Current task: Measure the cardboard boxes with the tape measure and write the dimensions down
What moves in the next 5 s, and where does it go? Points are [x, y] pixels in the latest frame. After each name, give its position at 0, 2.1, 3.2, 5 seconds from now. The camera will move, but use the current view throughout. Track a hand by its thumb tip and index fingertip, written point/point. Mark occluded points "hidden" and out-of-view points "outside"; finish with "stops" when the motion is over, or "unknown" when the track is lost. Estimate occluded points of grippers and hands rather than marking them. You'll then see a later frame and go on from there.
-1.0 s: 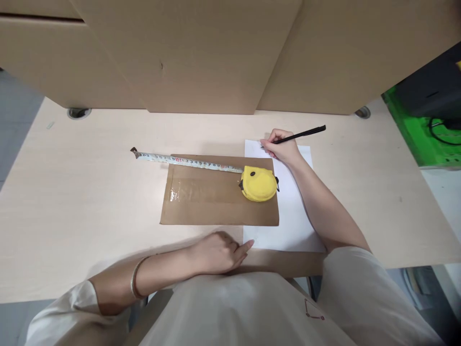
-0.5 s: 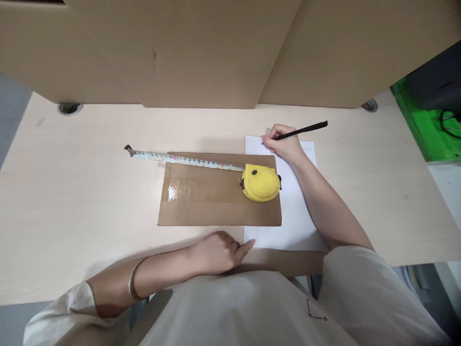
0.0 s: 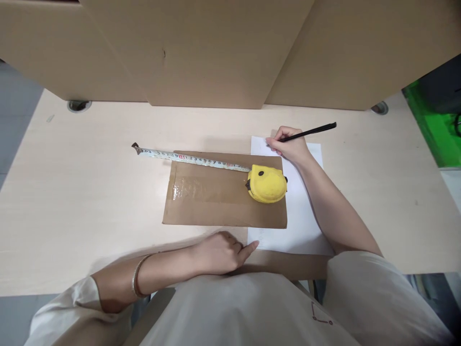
small brown cardboard box: [226, 190] [226, 190] [228, 183] [242, 217]
yellow tape measure: [267, 184] [267, 184] [302, 177] [350, 153]
black pen: [305, 133] [290, 141] [315, 169] [315, 169]
left hand: [239, 248]/[256, 241] [237, 246]/[256, 240] [169, 172]/[169, 163] [127, 98]/[152, 104]
right hand: [266, 142]/[279, 143] [280, 152]/[300, 157] [291, 174]/[288, 173] [323, 137]/[320, 155]

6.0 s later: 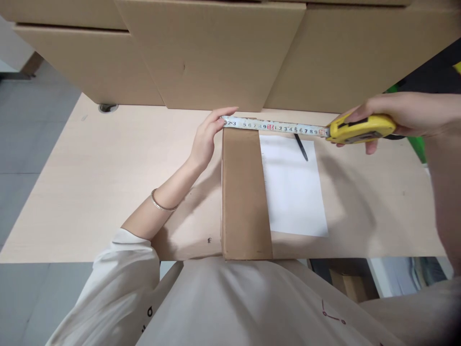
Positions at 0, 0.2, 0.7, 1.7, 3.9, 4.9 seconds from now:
yellow tape measure: [360, 129] [320, 123] [283, 117] [284, 115] [271, 124] [253, 138]
left hand: [223, 118]/[236, 111] [226, 117]/[240, 111] [227, 118]/[242, 106] [229, 115]/[243, 107] [206, 218]/[193, 188] [180, 176]/[191, 170]
right hand: [357, 75]/[346, 98] [321, 70]/[296, 101] [252, 116]/[259, 130] [252, 104]/[262, 124] [251, 116]/[259, 128] [227, 134]/[240, 139]

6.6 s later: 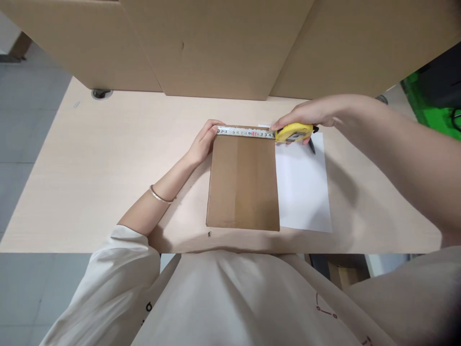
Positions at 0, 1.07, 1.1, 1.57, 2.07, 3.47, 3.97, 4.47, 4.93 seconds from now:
small brown cardboard box: [243, 181] [234, 164] [231, 162] [229, 173] [234, 177] stops
yellow tape measure: [294, 133] [298, 129] [300, 129] [307, 215] [302, 176] [316, 154] [310, 156] [305, 156] [291, 162]
left hand: [220, 124]/[223, 128] [187, 194]/[193, 184] [182, 189]/[190, 179] [186, 155]/[183, 144] [179, 128]/[199, 142] [194, 139]/[199, 143] [193, 138]/[199, 142] [160, 146]/[173, 119] [205, 146]/[205, 135]
right hand: [270, 130]/[274, 141] [285, 117]/[281, 132] [286, 116]/[282, 131] [291, 193]/[286, 213] [272, 167]/[283, 180] [292, 138]/[301, 155] [277, 149]/[295, 156] [288, 170]/[284, 156] [280, 170]/[275, 161]

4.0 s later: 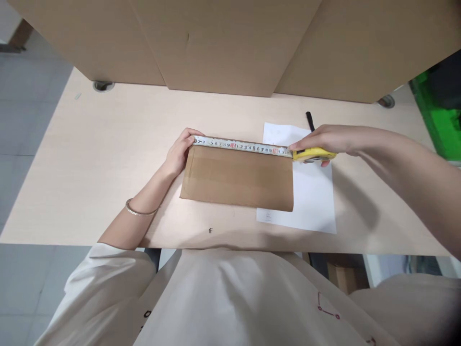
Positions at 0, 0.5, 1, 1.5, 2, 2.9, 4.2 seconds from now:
yellow tape measure: [314, 155] [309, 154] [294, 160] [295, 159] [287, 159] [273, 159] [279, 163]
black pen: [312, 126] [312, 126] [312, 126] [312, 126] [312, 126] [312, 126] [315, 117]
left hand: [196, 134]/[201, 138] [163, 139]/[176, 113] [208, 142]/[208, 130] [198, 135]/[199, 135] [196, 132]/[198, 133] [252, 221]/[260, 208] [267, 244]/[276, 224]
right hand: [281, 147]/[298, 155] [292, 168]/[288, 154] [284, 168]/[278, 159] [282, 160]/[287, 162] unknown

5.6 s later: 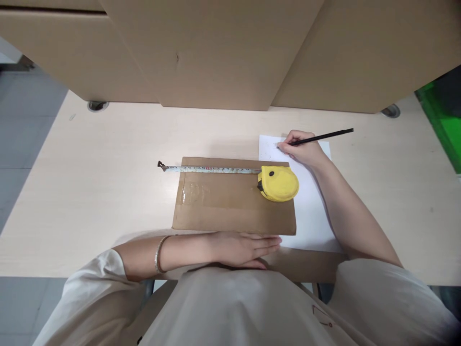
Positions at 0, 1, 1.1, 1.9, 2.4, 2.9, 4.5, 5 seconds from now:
small brown cardboard box: [234, 195] [234, 195] [234, 195] [234, 195] [234, 195] [234, 195] [233, 192] [217, 186]
yellow tape measure: [278, 184] [278, 184] [278, 184] [278, 184] [278, 184] [278, 184] [318, 187] [290, 141]
black pen: [317, 137] [318, 133] [315, 135] [313, 136] [314, 139] hidden [285, 188] [285, 188]

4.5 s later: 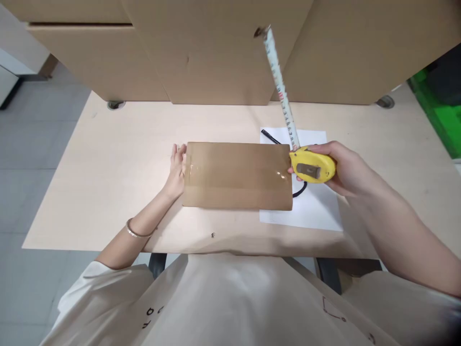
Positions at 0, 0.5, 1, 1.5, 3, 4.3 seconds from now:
small brown cardboard box: [238, 176] [223, 165] [232, 177] [232, 177] [232, 177] [224, 170]
yellow tape measure: [313, 165] [286, 124] [332, 131] [352, 127] [280, 111] [273, 123]
right hand: [304, 146]/[295, 155] [286, 94]/[271, 111] [304, 115]/[295, 129] [327, 113]/[320, 129] [234, 91]/[250, 124] [259, 105]/[255, 120]

